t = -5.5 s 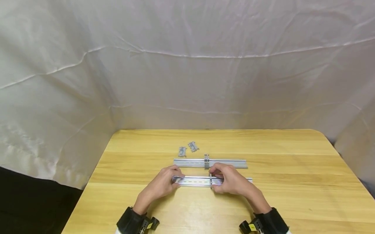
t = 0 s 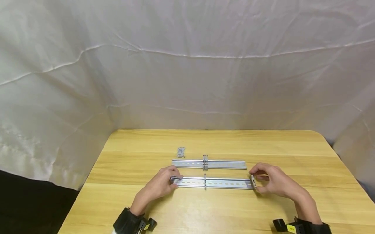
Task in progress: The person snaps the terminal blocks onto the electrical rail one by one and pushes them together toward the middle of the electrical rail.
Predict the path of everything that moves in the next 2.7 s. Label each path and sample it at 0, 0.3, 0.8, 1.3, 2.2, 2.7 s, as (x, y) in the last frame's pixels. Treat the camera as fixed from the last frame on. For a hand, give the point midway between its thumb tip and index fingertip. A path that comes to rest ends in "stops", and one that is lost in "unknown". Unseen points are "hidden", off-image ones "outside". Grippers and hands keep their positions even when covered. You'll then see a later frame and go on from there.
gray terminal block: (253, 182) (253, 183) (251, 183) (243, 183) (225, 182) (218, 182)
right hand: (254, 182) (254, 184) (252, 184) (244, 184) (226, 183) (218, 182)

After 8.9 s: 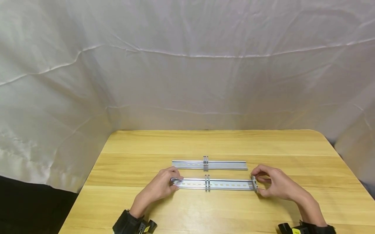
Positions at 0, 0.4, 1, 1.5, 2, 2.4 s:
gray terminal block: (255, 183) (254, 184) (244, 183) (235, 183) (227, 183) (220, 183)
right hand: (256, 184) (255, 184) (245, 183) (236, 183) (228, 183) (221, 183)

